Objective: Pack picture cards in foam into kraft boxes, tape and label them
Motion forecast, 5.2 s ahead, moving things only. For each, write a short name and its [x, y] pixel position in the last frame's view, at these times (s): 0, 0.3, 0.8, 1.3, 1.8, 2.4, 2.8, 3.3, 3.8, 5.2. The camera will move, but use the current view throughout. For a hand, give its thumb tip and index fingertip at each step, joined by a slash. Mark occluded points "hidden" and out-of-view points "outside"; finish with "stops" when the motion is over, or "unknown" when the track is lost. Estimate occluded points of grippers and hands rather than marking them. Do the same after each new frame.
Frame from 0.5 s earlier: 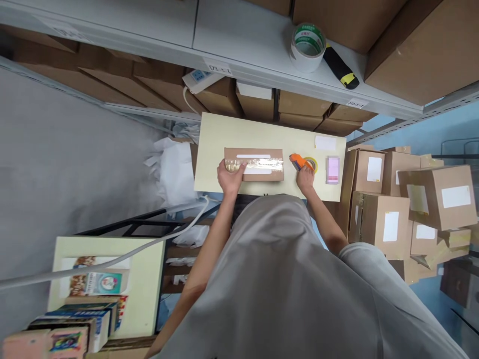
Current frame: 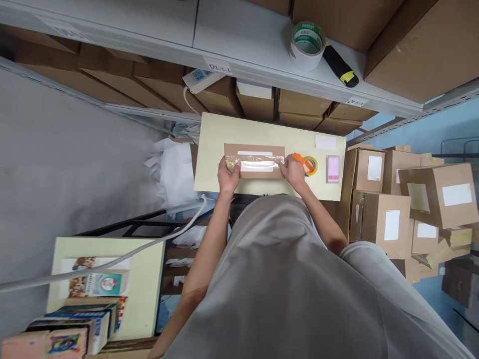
kraft cardboard box: [254, 162] [250, 143] [247, 157] [247, 157] [247, 157] [247, 157] [247, 157] [247, 157] [247, 157] [240, 151]
orange and blue tape dispenser: [304, 165] [304, 165] [303, 161] [302, 157] [298, 186] [305, 195] [311, 197] [309, 204] [314, 176] [302, 174]
left hand: [239, 161]/[231, 154] [236, 169]/[228, 160] [247, 181]/[235, 172] [261, 193]/[257, 189] [297, 203]/[296, 200] [288, 200]/[283, 192] [302, 197]/[299, 195] [297, 203]/[297, 204] [272, 188]/[270, 188] [273, 154]/[255, 152]
right hand: [278, 159]/[283, 162] [283, 161]/[282, 161] [295, 171]/[300, 166] [299, 166]/[305, 157] [296, 196]/[293, 194] [306, 206]/[302, 197] [316, 209]/[318, 204] [314, 214]/[317, 208] [312, 187]/[318, 183] [298, 183]/[301, 181]

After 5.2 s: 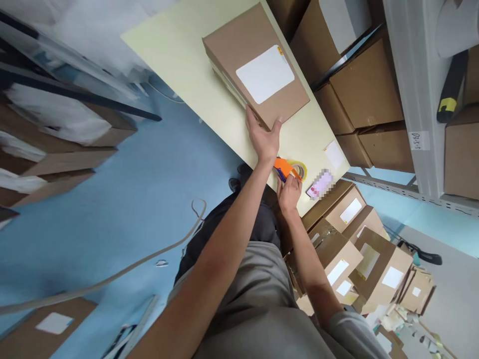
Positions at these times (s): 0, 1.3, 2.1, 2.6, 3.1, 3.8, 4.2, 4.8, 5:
kraft cardboard box: [257, 72] [247, 76] [254, 78] [243, 76] [239, 33] [244, 48] [242, 58] [243, 67] [238, 66]
orange and blue tape dispenser: [290, 171] [247, 128] [304, 156] [280, 132] [234, 121] [278, 134] [284, 135] [292, 138] [292, 138]
left hand: [288, 121]/[268, 99] [223, 54]/[220, 29] [247, 47]/[243, 33] [247, 52]/[253, 44] [262, 96]/[266, 70] [262, 115]/[268, 92] [262, 120]/[262, 98] [249, 108]/[260, 90] [246, 107]/[259, 90]
right hand: [279, 176]/[283, 176] [248, 138]/[241, 134] [297, 162]/[297, 163] [278, 140]/[274, 135] [227, 130]/[221, 125] [266, 137]/[271, 138] unknown

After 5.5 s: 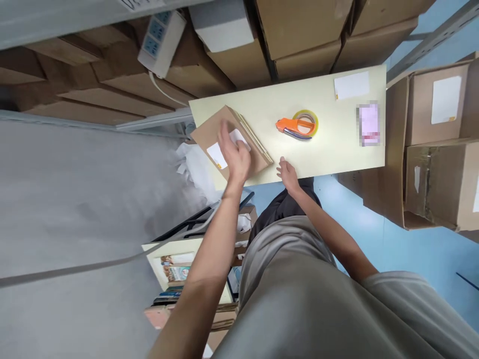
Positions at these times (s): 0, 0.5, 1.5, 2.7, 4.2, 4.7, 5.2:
kraft cardboard box: [231, 146] [252, 161] [257, 158] [241, 154] [256, 130] stops
orange and blue tape dispenser: [298, 126] [298, 126] [298, 126] [298, 126] outside outside outside
left hand: [237, 135]/[226, 116] [231, 129]/[227, 136] [243, 180]/[242, 176] [239, 174]/[225, 170] [195, 60]/outside [312, 150]/[319, 138] [332, 130]/[332, 117]
right hand: [279, 154]/[272, 158] [289, 149]/[281, 151] [289, 176]/[288, 165] [278, 168]/[274, 154] outside [364, 129]/[366, 118] [376, 120]/[377, 114]

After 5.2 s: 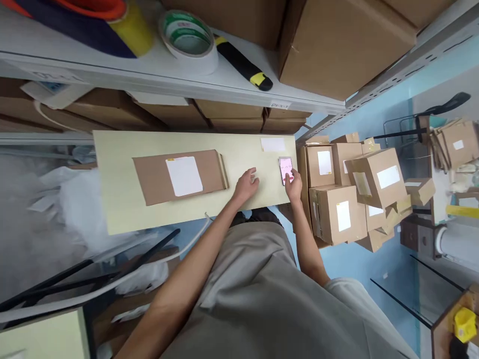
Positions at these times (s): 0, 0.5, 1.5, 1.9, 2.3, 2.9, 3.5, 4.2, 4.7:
white label with yellow corner mark: [272, 145] [271, 144] [279, 140] [288, 140] [289, 143] [289, 144] [289, 144] [289, 143] [301, 144]
left hand: [256, 178]/[258, 168] [262, 153]/[257, 143] [271, 141]/[275, 139] [278, 151]/[282, 144] [277, 154]/[282, 146] [277, 157]/[280, 148] [276, 159]/[280, 144] [277, 153]/[280, 142] [282, 152]/[280, 144]
right hand: [287, 173]/[290, 168] [282, 148]/[283, 148] [273, 137]/[279, 138] [296, 132]/[292, 136] [299, 134]/[295, 140] [301, 142]/[298, 145] [301, 139]/[298, 141] [299, 137]/[296, 139] [307, 140]/[301, 144]

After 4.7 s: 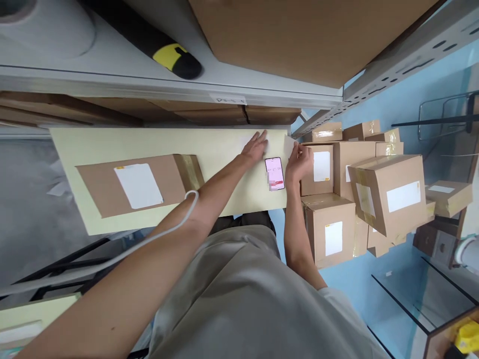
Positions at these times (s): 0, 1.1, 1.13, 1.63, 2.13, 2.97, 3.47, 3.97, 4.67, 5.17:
white label with yellow corner mark: [290, 148] [28, 279] [17, 280] outside outside outside outside outside outside outside
white label backing paper: hidden hidden hidden hidden hidden hidden hidden hidden [31, 251] outside
left hand: [271, 153]/[270, 141] outside/[30, 248] outside/[24, 250] outside outside outside outside outside outside outside
right hand: [299, 142]/[294, 145] [1, 339]/[44, 280] outside/[36, 283] outside outside unknown

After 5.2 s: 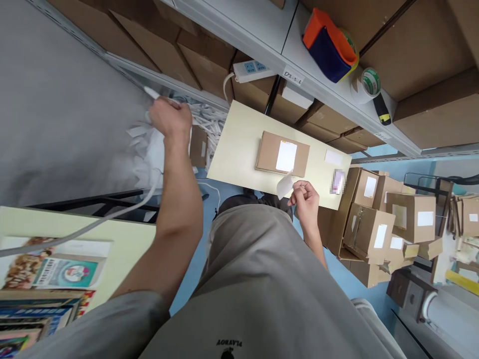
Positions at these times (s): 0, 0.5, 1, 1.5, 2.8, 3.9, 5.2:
white label with yellow corner mark: [286, 186] [289, 176] [291, 175] [283, 171] [267, 163] [281, 165] [282, 158]
left hand: [183, 104]/[181, 108] [230, 116]/[231, 112] [273, 158]/[265, 156] [277, 168]/[272, 170] [261, 159]/[254, 161] [280, 160]/[274, 161] [275, 151]/[274, 153]
right hand: [293, 186]/[294, 189] [296, 184]/[297, 187] [301, 180]/[300, 185] [278, 190]/[275, 191] [298, 175]/[300, 174] [289, 168]/[287, 172] [290, 159]/[288, 163]

